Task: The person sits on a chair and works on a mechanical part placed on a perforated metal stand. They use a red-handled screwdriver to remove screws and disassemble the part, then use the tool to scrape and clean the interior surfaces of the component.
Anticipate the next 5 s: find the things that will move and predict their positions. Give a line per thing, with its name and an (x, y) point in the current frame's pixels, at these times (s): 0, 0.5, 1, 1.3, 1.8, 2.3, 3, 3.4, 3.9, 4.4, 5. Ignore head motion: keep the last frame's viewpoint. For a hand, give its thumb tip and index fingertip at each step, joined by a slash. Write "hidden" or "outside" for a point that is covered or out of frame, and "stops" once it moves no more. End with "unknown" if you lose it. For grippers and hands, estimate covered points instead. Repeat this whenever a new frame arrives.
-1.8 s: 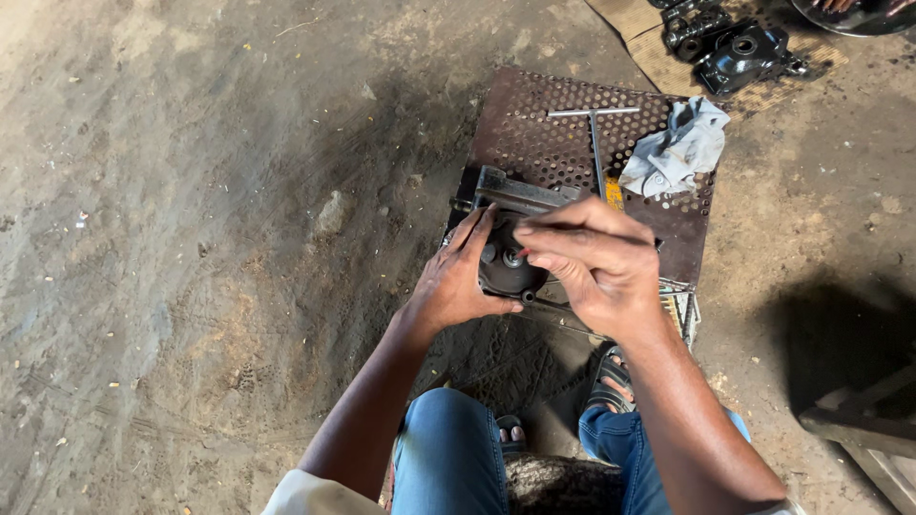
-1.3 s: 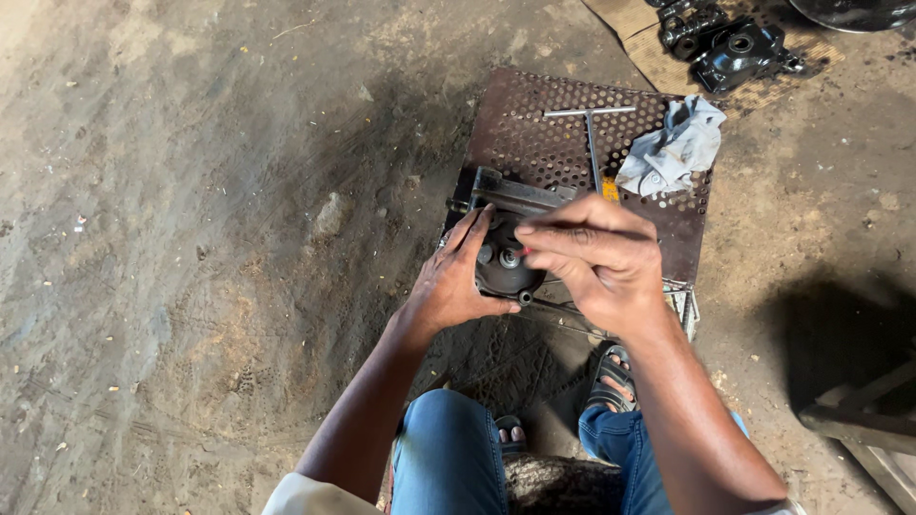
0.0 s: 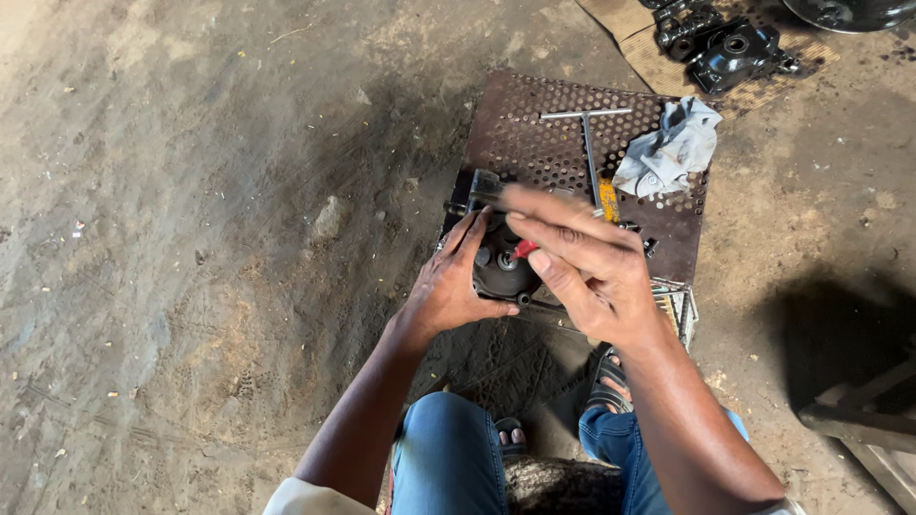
right hand: (537, 262)/(527, 232) (540, 252)/(530, 223) (539, 256)/(531, 222) (515, 262)/(526, 225) (513, 269)/(522, 231) (513, 267)/(518, 231) (538, 261)/(528, 229) stops

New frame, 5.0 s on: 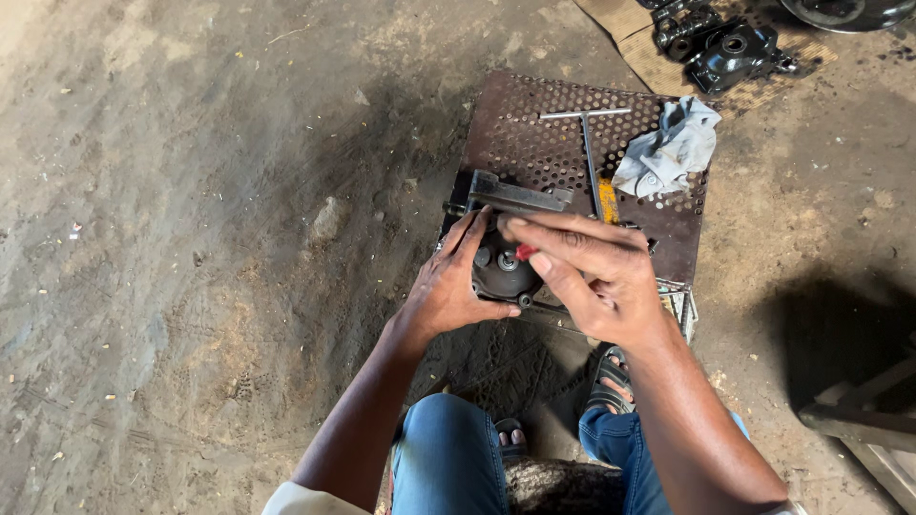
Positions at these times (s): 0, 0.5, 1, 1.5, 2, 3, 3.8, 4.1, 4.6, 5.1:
right hand: (533, 260)/(522, 234) (532, 261)/(521, 235) (534, 257)/(524, 231) (529, 257)/(520, 231) (528, 262)/(520, 235) (522, 266)/(515, 242) (533, 264)/(527, 226) (515, 268)/(520, 231) (519, 256)/(526, 221) (521, 258)/(525, 223)

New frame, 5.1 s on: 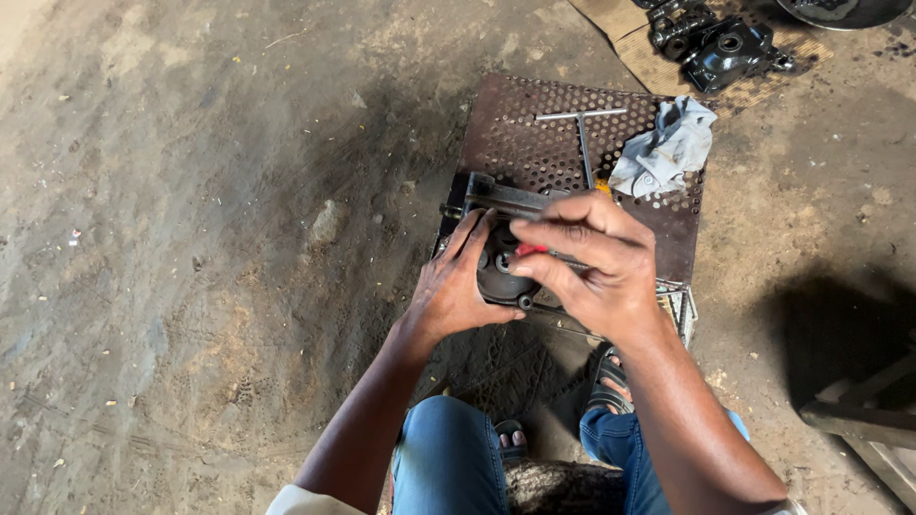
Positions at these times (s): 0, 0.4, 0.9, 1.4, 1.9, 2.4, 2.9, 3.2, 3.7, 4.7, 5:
red-handled screwdriver: (525, 250) (527, 255) (527, 250) (526, 249) (527, 247) (533, 251) (527, 249) (524, 248) (530, 250) (663, 399) (620, 450)
round metal gearbox cover: (505, 263) (505, 263) (506, 261) (506, 263) (506, 262) (507, 263) (505, 263) (507, 263) (506, 263) (513, 309) (508, 314)
left hand: (517, 317)/(487, 210) (517, 317)/(488, 210) (517, 317)/(487, 210) (518, 315)/(487, 209) (518, 316)/(486, 209) (519, 316)/(487, 209) (519, 314)/(484, 206) (519, 314)/(481, 203) (519, 310)/(479, 201) (468, 346)/(523, 267) (430, 316)/(537, 281)
right hand: (519, 260)/(521, 226) (515, 263)/(522, 224) (519, 263)/(523, 223) (520, 264)/(522, 225) (530, 262)/(528, 229) (528, 261)/(525, 221) (515, 265)/(499, 227) (531, 260)/(517, 220) (511, 271)/(520, 222) (666, 436)/(660, 392) (643, 474)/(618, 458)

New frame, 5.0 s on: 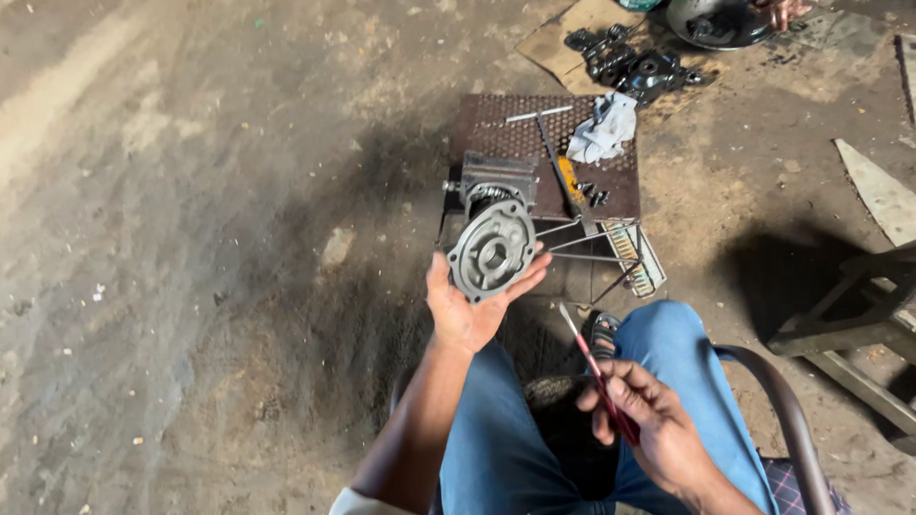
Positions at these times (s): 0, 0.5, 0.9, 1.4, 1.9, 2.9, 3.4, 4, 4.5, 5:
red-handled screwdriver: (597, 372) (574, 337) (563, 338) (552, 306) (549, 303) (547, 329) (518, 332) (515, 323) (511, 306) (537, 262)
round metal gearbox cover: (492, 252) (502, 263) (504, 264) (522, 268) (524, 268) (499, 268) (486, 257) stops
left hand: (434, 255)/(511, 228) (452, 264)/(517, 226) (460, 273)/(514, 222) (489, 280)/(523, 229) (490, 281)/(529, 232) (430, 271)/(528, 225) (424, 266)/(501, 217) (439, 267)/(505, 219) (428, 259)/(508, 215) (424, 256)/(491, 211)
right hand: (617, 384)/(597, 381) (600, 370)/(582, 337) (574, 371)/(561, 325) (587, 374)/(572, 326) (575, 371)/(564, 317) (582, 344)/(555, 321) (533, 335)/(517, 320) (528, 325)/(510, 304) (523, 329)/(508, 297) (572, 280)/(527, 266)

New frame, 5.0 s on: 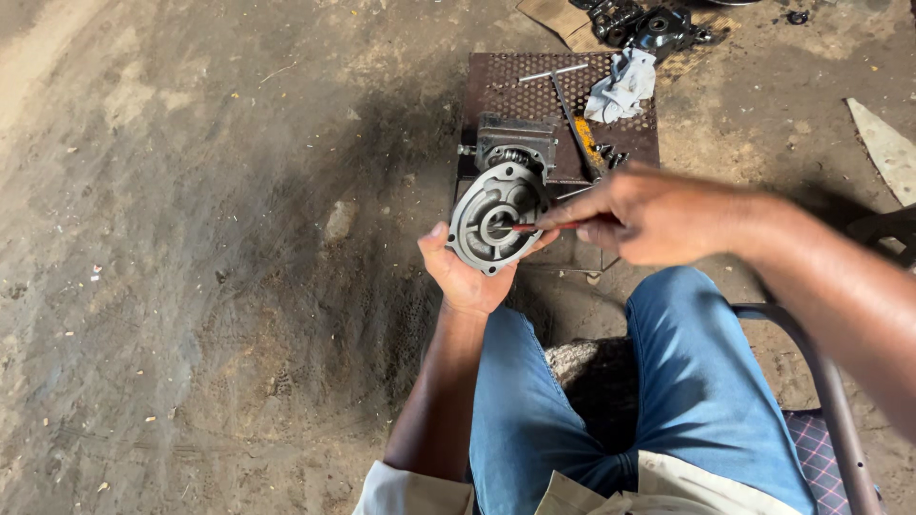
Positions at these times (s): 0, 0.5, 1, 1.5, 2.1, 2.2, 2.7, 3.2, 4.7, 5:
red-handled screwdriver: (552, 226) (561, 225) (569, 223) (549, 279) (545, 262) (552, 258) (585, 274) (572, 242) (368, 455) (445, 433)
round metal gearbox cover: (498, 219) (514, 245) (496, 209) (496, 213) (503, 217) (505, 218) (506, 213) (516, 217) (501, 224) (488, 222)
left hand: (437, 223)/(503, 178) (476, 221)/(522, 199) (435, 218)/(493, 174) (436, 221)/(512, 173) (440, 219)/(519, 175) (439, 222)/(517, 176) (440, 217)/(520, 171) (452, 216)/(531, 181) (424, 219)/(517, 189) (408, 223)/(503, 186)
right hand: (589, 241)/(542, 231) (570, 213)/(580, 207) (610, 272)/(583, 232) (563, 285)/(541, 265) (563, 280)/(541, 257) (586, 282)/(561, 258) (601, 285)/(584, 275) (590, 267)/(579, 254) (479, 504)/(466, 482) outside/(438, 424)

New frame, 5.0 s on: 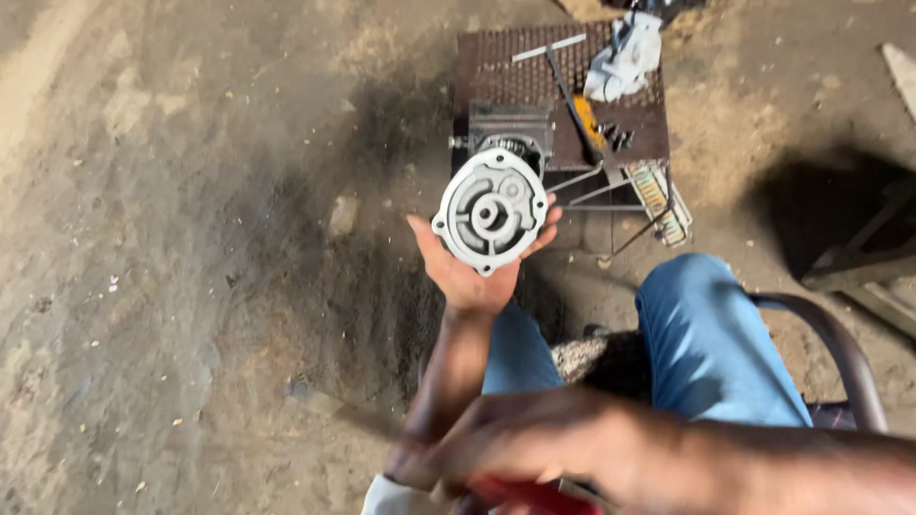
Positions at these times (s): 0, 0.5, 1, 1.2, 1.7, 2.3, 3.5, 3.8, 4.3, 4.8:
red-handled screwdriver: (447, 465) (701, 262) (637, 250) (650, 256) (646, 245) (641, 251) (582, 316) (573, 326) (570, 315) (606, 321)
round metal gearbox cover: (491, 210) (502, 216) (523, 224) (522, 224) (547, 238) (548, 239) (516, 219) stops
left hand: (405, 218)/(504, 170) (422, 214)/(514, 171) (449, 219)/(517, 185) (457, 225)/(516, 189) (496, 244)/(541, 200) (496, 242)/(543, 202) (448, 220)/(540, 173) (442, 217)/(534, 168) (434, 219)/(537, 168) (448, 236)/(534, 171)
right hand: outside/(439, 454) (691, 273)/(677, 254) (618, 252)/(614, 231) (629, 254)/(623, 234) (615, 238)/(611, 217) (608, 237)/(604, 215) (563, 318)/(556, 296) (557, 336)/(554, 308) (557, 325)/(551, 300) (592, 327)/(586, 308)

